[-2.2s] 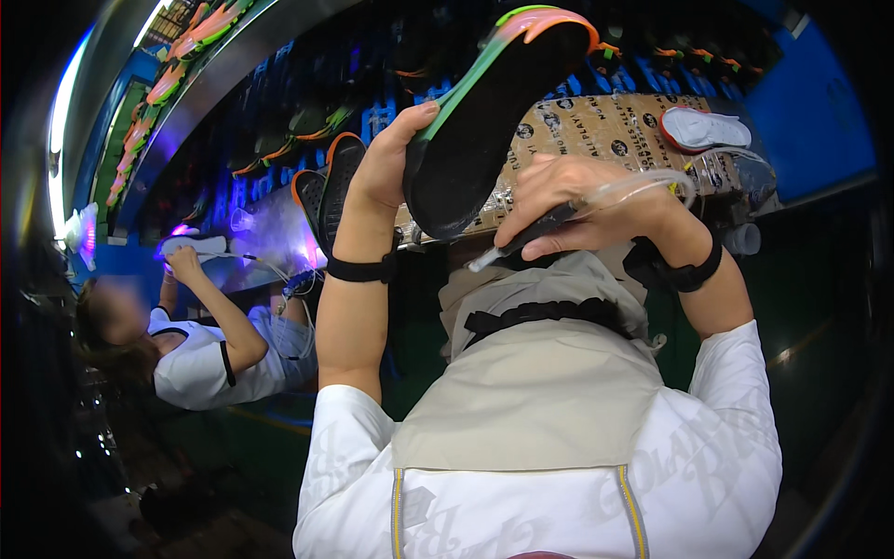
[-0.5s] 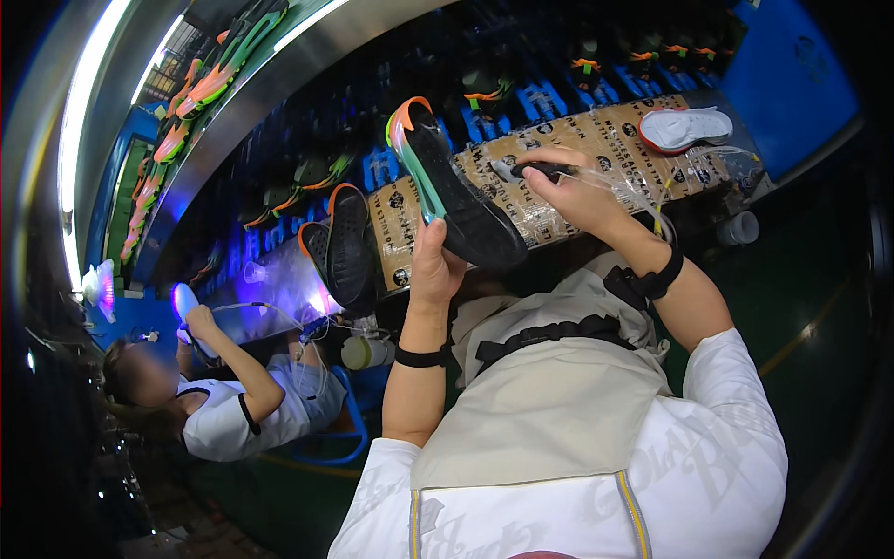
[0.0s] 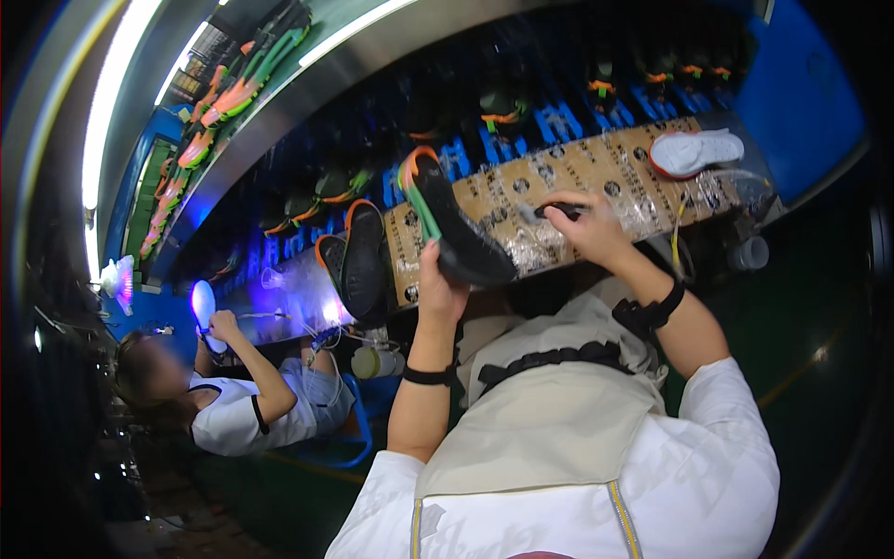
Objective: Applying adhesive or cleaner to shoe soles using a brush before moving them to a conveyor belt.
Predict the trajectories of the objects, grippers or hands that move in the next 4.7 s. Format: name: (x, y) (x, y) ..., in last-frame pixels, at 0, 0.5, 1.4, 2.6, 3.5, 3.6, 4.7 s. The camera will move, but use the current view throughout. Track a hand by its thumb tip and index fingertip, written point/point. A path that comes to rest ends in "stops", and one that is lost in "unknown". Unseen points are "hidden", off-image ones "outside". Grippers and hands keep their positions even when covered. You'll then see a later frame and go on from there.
black glue brush with tube: (559, 211) (576, 213) (563, 223) (591, 201) (481, 210) (483, 220) (496, 215)
black sole with orange-green trim: (451, 224) (420, 134) outside hidden hidden hidden hidden
black sole with orange-green trim: hidden hidden (281, 47) (361, 162) (483, 244) (483, 245) (471, 248)
left hand: (427, 238)/(448, 217) (330, 151)/(426, 123) outside (343, 159)/(361, 149) (427, 235)/(469, 204) (427, 233)/(469, 203) (413, 231)/(455, 203)
right hand: (549, 208)/(545, 202) (568, 216)/(563, 206) (559, 226)/(556, 213) (583, 200)/(578, 193) (473, 213)/(468, 204) (475, 225)/(470, 215) (491, 246)/(476, 229)

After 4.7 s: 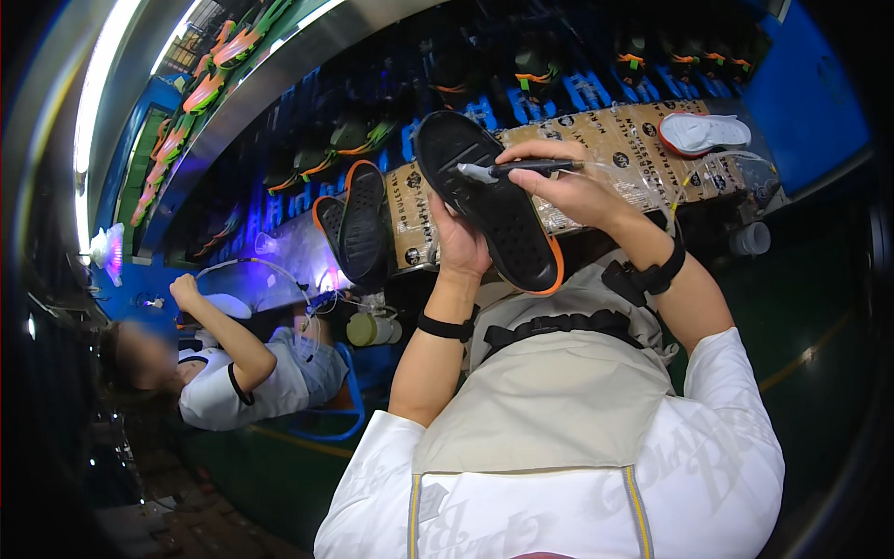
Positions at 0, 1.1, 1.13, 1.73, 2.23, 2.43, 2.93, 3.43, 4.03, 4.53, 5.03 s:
black glue brush with tube: (520, 168) (528, 207) (522, 200) (536, 210) (538, 228) (569, 182) (544, 171) (506, 198) (483, 161) (495, 152) (493, 234)
black sole with orange-green trim: (487, 203) (402, 133) (404, 129) (511, 123) (464, 130) (405, 147) (485, 232) (486, 194) (486, 201) (480, 194) (447, 179)
left hand: (426, 185)/(470, 158) (322, 135)/(436, 87) (323, 129)/(441, 84) (463, 52)/(519, 70) (418, 67)/(470, 84) (336, 148)/(381, 111) (446, 236)/(500, 226) (456, 209)/(492, 188) (445, 219)/(490, 186) (436, 213)/(481, 184) (413, 211)/(461, 174)
right hand: (514, 199)/(498, 181) (524, 237)/(498, 217) (518, 221)/(495, 200) (529, 228)/(504, 210) (537, 252)/(514, 238) (565, 192)/(553, 179) (529, 173)/(526, 170) (496, 204)/(492, 190) (473, 171)/(457, 152) (482, 168)/(472, 146) (493, 240)/(470, 224)

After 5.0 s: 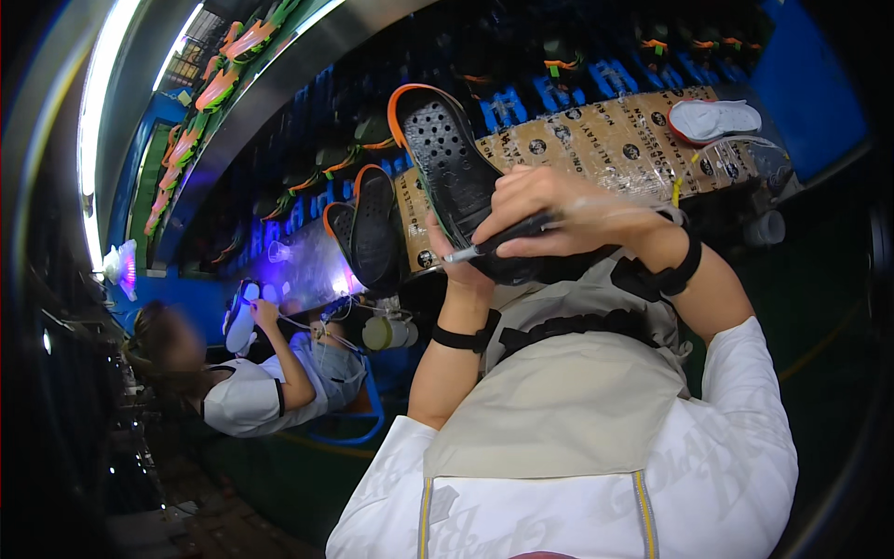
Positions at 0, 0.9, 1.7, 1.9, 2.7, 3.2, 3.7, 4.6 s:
black glue brush with tube: (506, 235) (544, 259) (551, 250) (549, 235) (534, 228) (565, 155) (576, 174) (592, 170)
black sole with orange-green trim: (458, 179) (430, 147) (505, 151) (501, 155) (495, 177) (497, 184) (477, 184) (385, 7)
left hand: (427, 210)/(473, 172) (363, 160)/(451, 117) (451, 123)/(477, 126) (452, 129)/(477, 133) (455, 181)/(496, 170) (455, 197)/(496, 179) (436, 200)/(473, 178) (274, 43)/outside
right hand: (506, 240)/(482, 226) (546, 291)/(518, 285) (547, 267)/(514, 255) (551, 251)/(521, 240) (530, 242)/(503, 229) (553, 153)/(544, 142) (564, 175)/(556, 167) (589, 175)/(586, 162)

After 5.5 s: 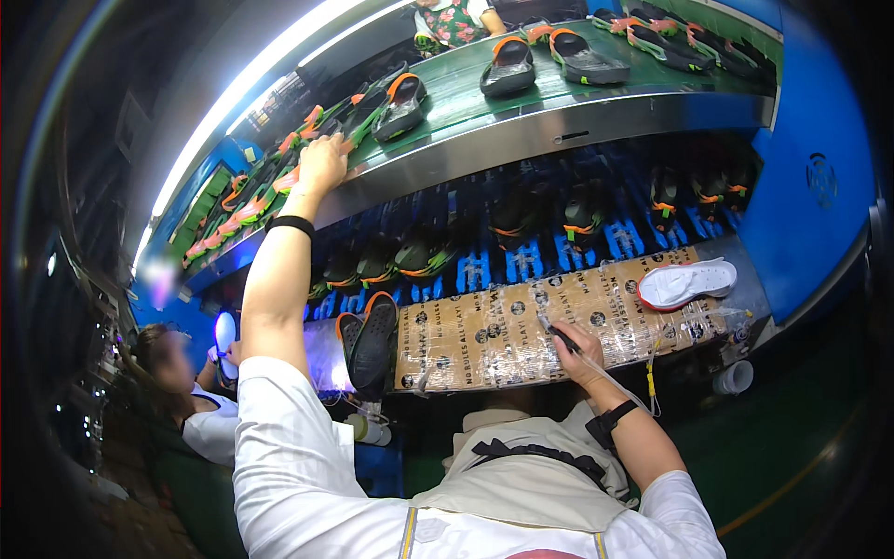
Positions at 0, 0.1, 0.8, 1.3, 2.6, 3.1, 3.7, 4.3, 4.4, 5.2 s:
black glue brush with tube: (562, 335) (563, 337) (582, 326) (509, 339) (493, 334) (492, 354) (483, 367) (488, 366) (493, 379) (545, 331)
black sole with orange-green trim: (346, 131) (358, 127) (384, 253) (461, 365) (489, 366) (454, 344) (405, 312) (456, 303) (464, 311) (437, 369)
left hand: (347, 155)/(339, 135) (352, 137)/(352, 134) (384, 247)/(402, 241) (420, 345)/(480, 330) (452, 341)/(495, 331) (412, 325)/(452, 305) (363, 292)/(433, 271) (442, 247)/(494, 249) (459, 244)/(506, 254) (388, 344)/(446, 347)
right hand: (556, 338)/(557, 324) (556, 340)/(558, 326) (574, 325)/(572, 320) (499, 338)/(493, 332) (494, 330)/(488, 317) (481, 360)/(477, 346) (477, 383)/(464, 367) (482, 379)/(463, 365) (489, 388)/(468, 376) (536, 333)/(531, 325)

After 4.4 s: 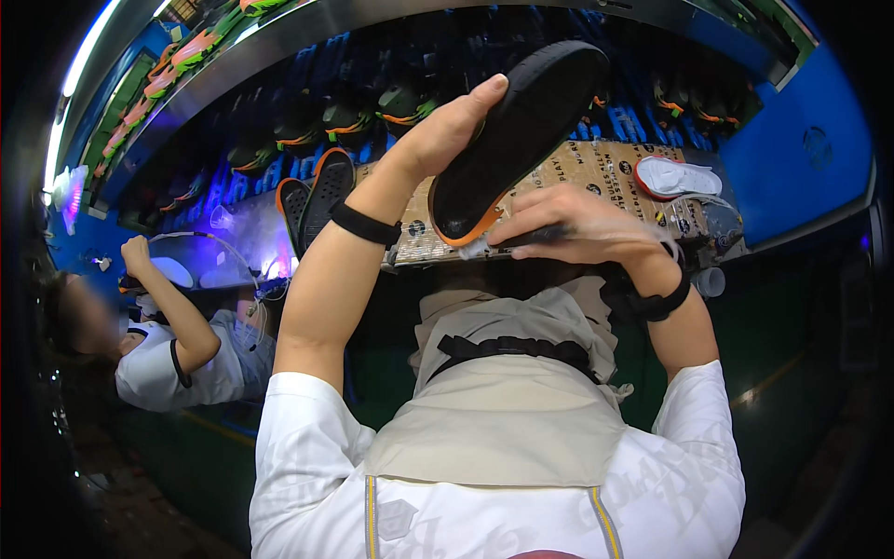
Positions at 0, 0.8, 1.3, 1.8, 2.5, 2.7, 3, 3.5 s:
black glue brush with tube: (524, 238) (566, 188) (519, 150) (511, 207) (478, 202) (491, 175) (482, 197) (490, 223)
black sole with orange-green trim: (514, 140) (424, 235) (476, 221) (467, 202) (464, 211) (470, 205) (451, 193) (428, 170)
left hand: (492, 68)/(535, 94) (355, 207)/(427, 209) (439, 232)/(491, 215) (430, 208)/(476, 194) (425, 214)/(467, 195) (425, 210)/(467, 190) (406, 209)/(452, 185) (382, 184)/(452, 153)
right hand: (517, 250)/(491, 234) (557, 189)/(549, 181) (503, 150)/(500, 146) (496, 216)/(483, 201) (469, 199)/(456, 180) (478, 183)/(468, 162) (478, 191)/(468, 164) (480, 235)/(464, 210)

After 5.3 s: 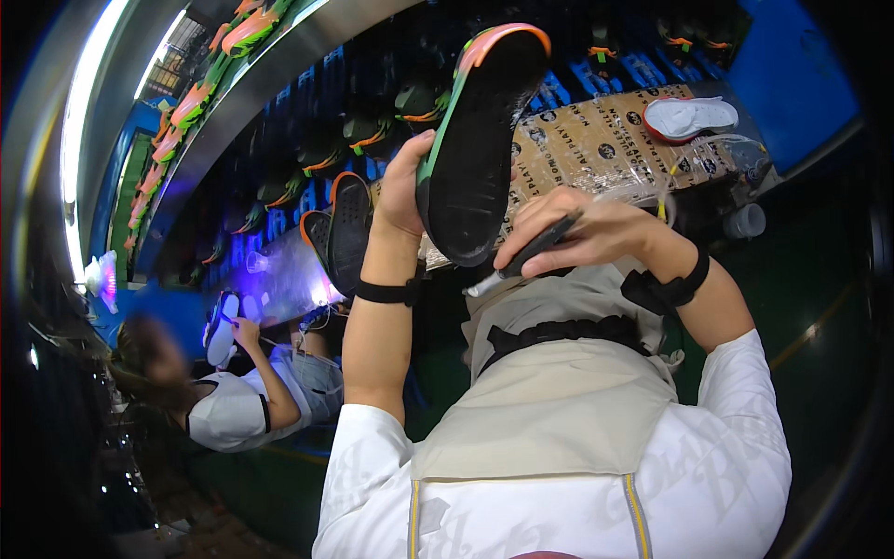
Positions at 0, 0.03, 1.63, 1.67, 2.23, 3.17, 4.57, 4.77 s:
black glue brush with tube: (531, 249) (531, 246) (546, 184) (544, 183) (570, 159) (561, 169) (571, 185) (560, 202)
black sole with orange-green trim: (479, 144) (475, 145) (456, 188) (458, 188) (438, 209) (328, 251) stops
left hand: (437, 130)/(496, 128) (436, 134)/(492, 130) (426, 197)/(448, 177) (428, 198)/(449, 178) (393, 224)/(447, 192) (292, 280)/(308, 267) (475, 452)/(479, 464) (477, 450)/(479, 462)
right hand: (524, 267)/(501, 254) (523, 263)/(501, 249) (533, 184)/(530, 182) (534, 187)/(532, 186) (564, 162)/(559, 155) (557, 170)/(550, 162) (570, 185)/(557, 176) (562, 202)/(551, 195)

